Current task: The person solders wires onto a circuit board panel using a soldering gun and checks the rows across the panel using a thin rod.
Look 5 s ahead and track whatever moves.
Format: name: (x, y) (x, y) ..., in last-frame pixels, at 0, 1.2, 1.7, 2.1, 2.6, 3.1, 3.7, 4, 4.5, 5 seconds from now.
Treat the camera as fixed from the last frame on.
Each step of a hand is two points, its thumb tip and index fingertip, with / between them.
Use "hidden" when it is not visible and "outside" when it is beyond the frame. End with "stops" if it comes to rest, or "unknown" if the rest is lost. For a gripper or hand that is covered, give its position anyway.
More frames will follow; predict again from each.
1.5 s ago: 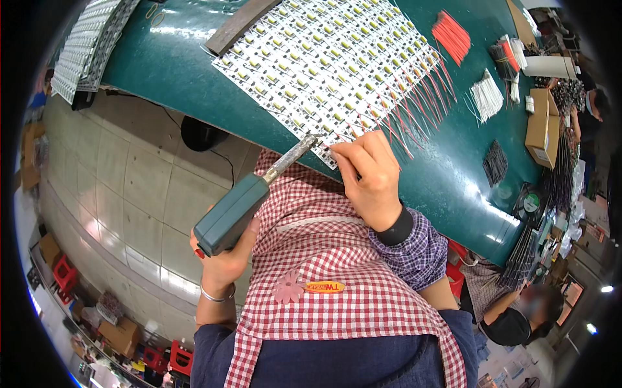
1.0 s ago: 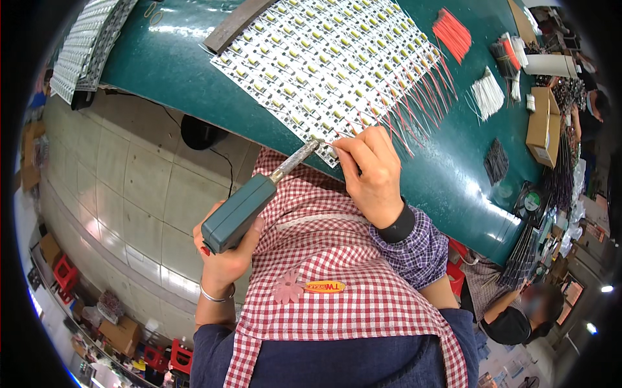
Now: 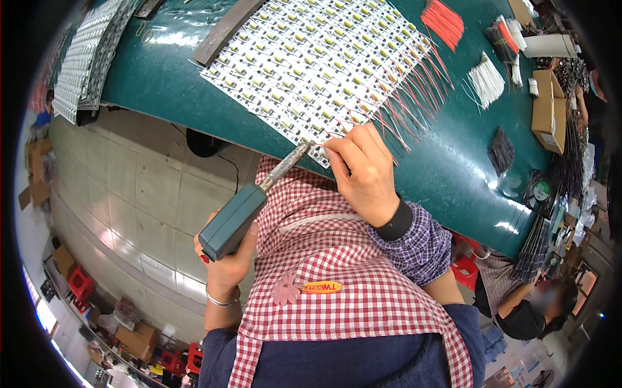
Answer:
dark green soldering gun: (241, 211) (33, 199) (85, 92) (114, 61) (198, 31) (183, 39) (199, 38) (243, 25) (283, 8) (341, 36)
small bunch of white wires: hidden hidden hidden hidden hidden hidden hidden hidden (437, 45) (411, 42)
left hand: (252, 228)/(244, 218) (78, 153)/(63, 139) unknown
right hand: (333, 152)/(334, 147) (434, 132)/(439, 130) (460, 95)/(464, 91) (456, 85)/(460, 85) (456, 82)/(459, 84) (469, 93)/(471, 86) (484, 102)/(484, 100) (469, 96)/(471, 96) (450, 63)/(448, 54) (420, 59)/(420, 45)

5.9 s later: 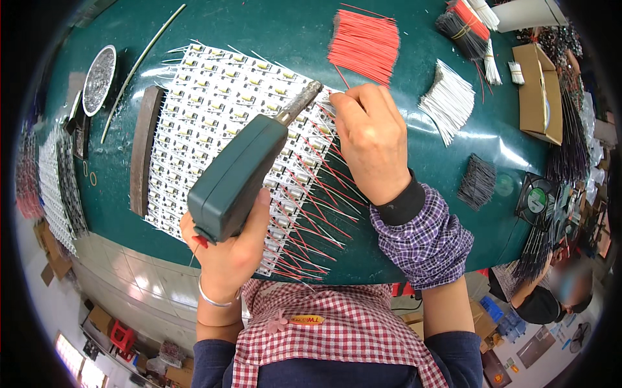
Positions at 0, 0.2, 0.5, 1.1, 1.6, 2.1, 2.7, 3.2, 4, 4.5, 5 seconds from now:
dark green soldering gun: (247, 167) (241, 170) (240, 171) (239, 183) (240, 184) (239, 184) (241, 187) (247, 183) (232, 196) (239, 203) (240, 202)
small bunch of white wires: (326, 98) (326, 98) (326, 96) (318, 110) (318, 110) (320, 110) (320, 111) (318, 110) (318, 118) (313, 128) (312, 128)
left hand: (266, 195)/(257, 186) (264, 198)/(251, 188) (262, 199)/(248, 188) (258, 208)/(246, 198) (257, 208)/(247, 201) (257, 209)/(243, 201) (258, 212)/(246, 203) (260, 208)/(252, 200) (254, 218)/(241, 210) (255, 225)/(243, 217) (254, 225)/(245, 218)
right hand: (348, 117)/(343, 107) (348, 117)/(343, 107) (348, 117)/(343, 107) (335, 125)/(329, 115) (339, 129)/(334, 119) (338, 129)/(334, 117) (338, 129)/(334, 120) (339, 129)/(335, 120) (338, 133)/(335, 119) (331, 137)/(324, 129) (333, 144)/(327, 131)

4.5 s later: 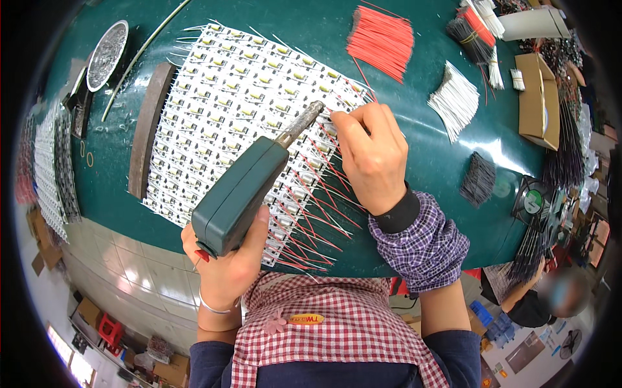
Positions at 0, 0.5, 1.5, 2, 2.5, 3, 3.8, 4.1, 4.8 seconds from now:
dark green soldering gun: (249, 185) (250, 184) (238, 197) (243, 200) (239, 203) (238, 203) (233, 213) (237, 212) (231, 218)
small bunch of white wires: (327, 115) (325, 115) (319, 128) (319, 128) (321, 129) (321, 130) (313, 144) stops
left hand: (265, 209)/(253, 200) (263, 209)/(255, 201) (260, 220)/(246, 212) (257, 223)/(246, 216) (256, 225)/(245, 218) (259, 228)/(250, 222) (251, 235)/(239, 229) (252, 235)/(241, 230) (251, 240)/(239, 235)
right hand: (343, 126)/(339, 117) (345, 133)/(340, 119) (338, 142)/(334, 134) (335, 140)/(331, 133) (338, 147)/(334, 138) (337, 147)/(334, 138) (329, 155)/(323, 149) stops

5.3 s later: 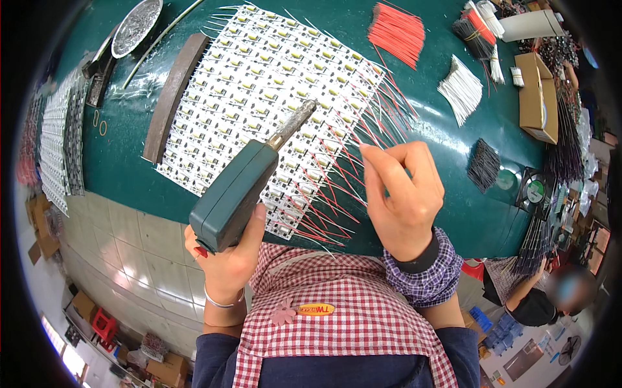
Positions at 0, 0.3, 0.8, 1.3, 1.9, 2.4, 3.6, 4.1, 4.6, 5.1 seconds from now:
dark green soldering gun: (243, 185) (247, 191) (257, 192) (253, 195) (261, 192) (262, 190) (254, 197) (241, 200) (248, 205) (255, 204)
small bunch of white wires: (356, 145) (334, 131) (331, 128) (330, 128) (330, 127) (330, 127) (329, 126) (370, 141) (324, 139) (323, 138)
left hand: (265, 210)/(252, 201) (267, 214)/(254, 206) (266, 214)/(259, 209) (265, 217)/(253, 210) (267, 216)/(258, 206) (270, 217)/(262, 208) (270, 221)/(260, 217) (262, 224)/(251, 219) (261, 225)/(250, 221) (263, 228)/(256, 219)
right hand: (369, 160)/(370, 150) (348, 144)/(344, 135) (347, 144)/(343, 135) (347, 146)/(343, 137) (347, 145)/(342, 133) (345, 138)/(342, 129) (345, 141)/(342, 132) (382, 153)/(381, 147) (336, 150)/(337, 146) (334, 149)/(333, 144)

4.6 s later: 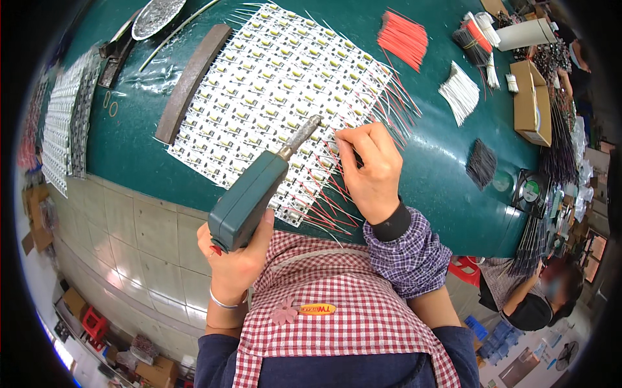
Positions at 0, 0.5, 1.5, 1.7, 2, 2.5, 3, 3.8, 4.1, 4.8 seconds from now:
dark green soldering gun: (257, 191) (263, 192) (242, 196) (240, 197) (227, 199) (221, 188) (214, 183) (230, 190) (229, 190) (217, 212)
left hand: (269, 212)/(258, 207) (270, 216)/(264, 206) (266, 217)/(252, 209) (261, 217)/(248, 208) (248, 220)/(233, 200) (249, 212)/(231, 190) (242, 207)/(223, 184) (253, 215)/(235, 193) (258, 216)/(240, 182) (245, 232)/(221, 200)
right hand: (342, 143)/(344, 139) (340, 143)/(340, 137) (348, 146)/(348, 142) (353, 151)/(353, 147) (365, 167)/(365, 163) (441, 137)/(444, 136) (437, 95)/(442, 95) (444, 100)/(447, 103) (451, 105)/(453, 103) (338, 154)/(338, 150)

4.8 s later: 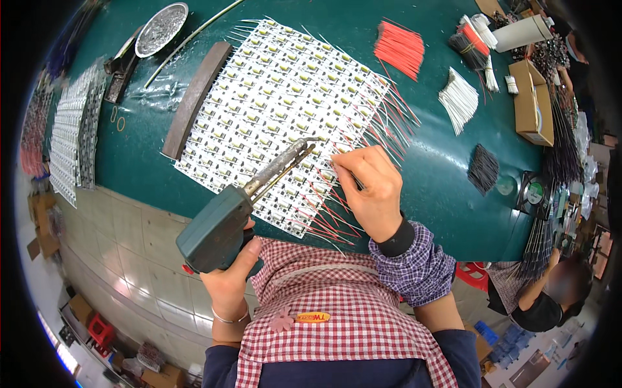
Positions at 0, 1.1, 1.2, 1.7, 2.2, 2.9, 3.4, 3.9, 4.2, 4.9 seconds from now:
dark green soldering gun: (224, 222) (258, 226) (258, 226) (246, 228) (238, 235) (248, 240) (243, 242) (238, 245) (237, 249) (243, 247)
small bunch of white wires: (328, 157) (323, 162) (323, 161) (324, 170) (324, 180) (318, 174) (318, 173) (320, 178) (309, 185) (310, 184)
left hand: (250, 242)/(227, 210) (268, 240)/(262, 233) (269, 239)/(262, 232) (264, 239)/(251, 229) (259, 247)/(247, 234) (261, 251)/(252, 242) (258, 253)/(249, 242) (256, 257)/(243, 247) stops
right hand: (340, 165)/(340, 160) (339, 178)/(335, 164) (340, 178)/(335, 163) unknown

